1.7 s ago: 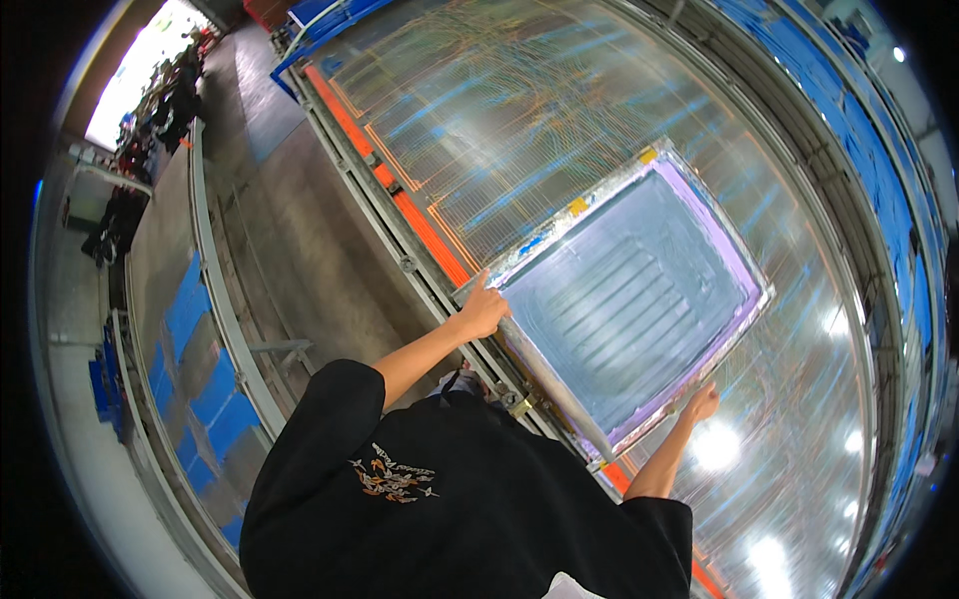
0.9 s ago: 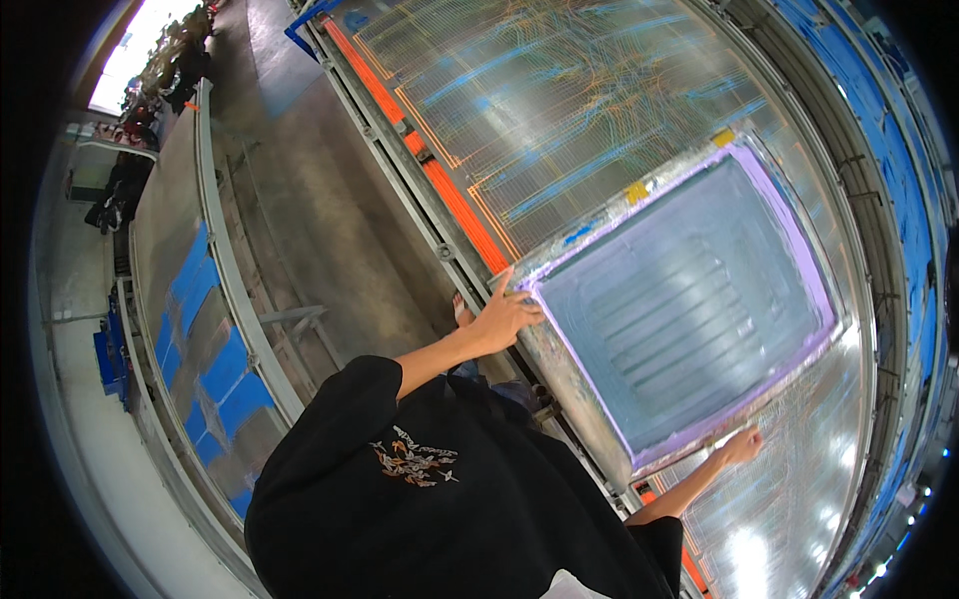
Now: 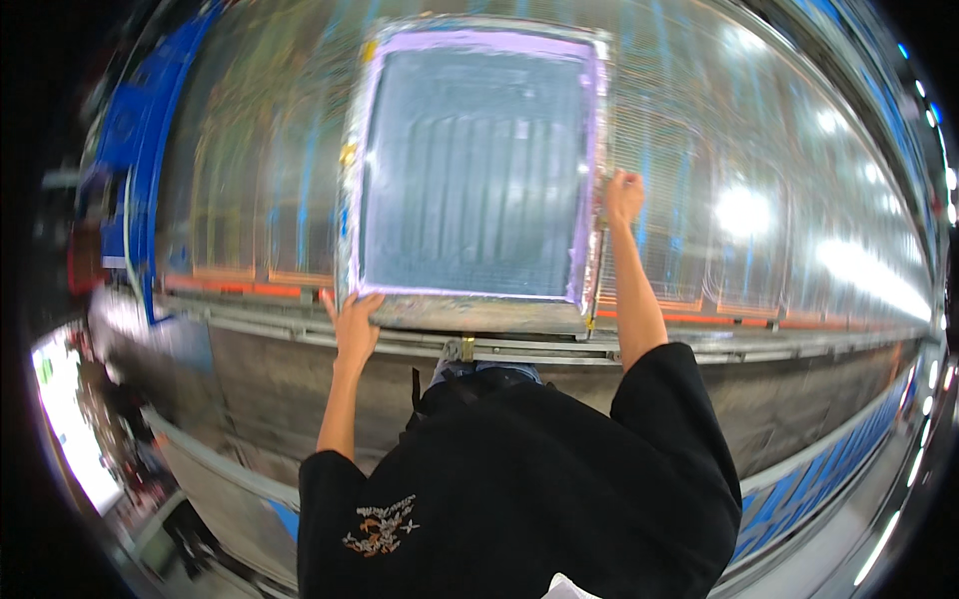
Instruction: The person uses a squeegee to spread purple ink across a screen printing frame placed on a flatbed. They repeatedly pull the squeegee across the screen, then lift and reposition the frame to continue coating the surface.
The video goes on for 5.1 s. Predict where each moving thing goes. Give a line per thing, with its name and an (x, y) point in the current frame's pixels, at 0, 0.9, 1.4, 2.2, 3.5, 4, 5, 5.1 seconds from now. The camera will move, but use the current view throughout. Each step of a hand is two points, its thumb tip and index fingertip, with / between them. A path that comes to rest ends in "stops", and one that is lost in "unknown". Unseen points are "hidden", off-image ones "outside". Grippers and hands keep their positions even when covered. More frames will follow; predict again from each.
screen printing frame with purple ink: (475, 177) (479, 177) (479, 177) (479, 177) (479, 177) (482, 190) (472, 152) (467, 151)
long ink-stained squeegee: (468, 314) (459, 301) (451, 320) (482, 79) (480, 275) (471, 289) (467, 317) (466, 314)
left hand: (370, 325)/(381, 295) (368, 295)/(383, 279) (363, 322)/(375, 297) (399, 79)/(411, 66) (384, 277)/(388, 259) (381, 293)/(384, 276) (377, 332)/(385, 299) (370, 325)/(380, 293)
right hand: (622, 171)/(625, 180) (545, 316)/(541, 301) (534, 337)/(532, 321) (562, 91)/(561, 84) (573, 230)/(586, 210) (630, 168)/(627, 185) (665, 162)/(663, 176) (657, 146)/(656, 159)

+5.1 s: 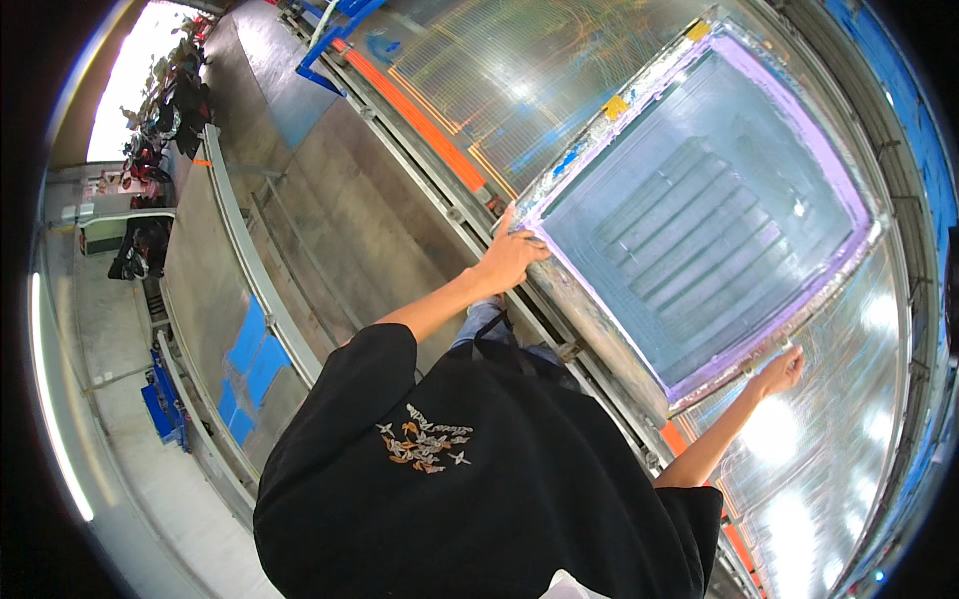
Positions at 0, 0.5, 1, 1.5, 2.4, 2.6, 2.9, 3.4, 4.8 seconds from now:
screen printing frame with purple ink: (701, 225) (693, 243) (680, 247) (684, 240) (684, 240) (684, 240) (684, 240) (684, 240) (688, 221)
long ink-stained squeegee: (598, 332) (595, 337) (603, 327) (576, 327) (790, 169) (762, 183) (642, 277) (595, 319) (514, 315)
left hand: (516, 270)/(548, 255) (514, 259)/(543, 251) (533, 248)/(548, 240) (511, 258)/(535, 249) (744, 106)/(741, 91) (705, 108)/(724, 110) (570, 211)/(606, 198) (520, 240)/(531, 240) (472, 226)/(506, 223)
right hand: (801, 348)/(791, 352) (778, 354)/(769, 354) (752, 331)/(782, 338) (625, 402)/(636, 385) (816, 238)/(825, 233) (796, 258)/(806, 245) (687, 362)/(701, 335) (682, 358)/(693, 345) (777, 458)/(755, 470)

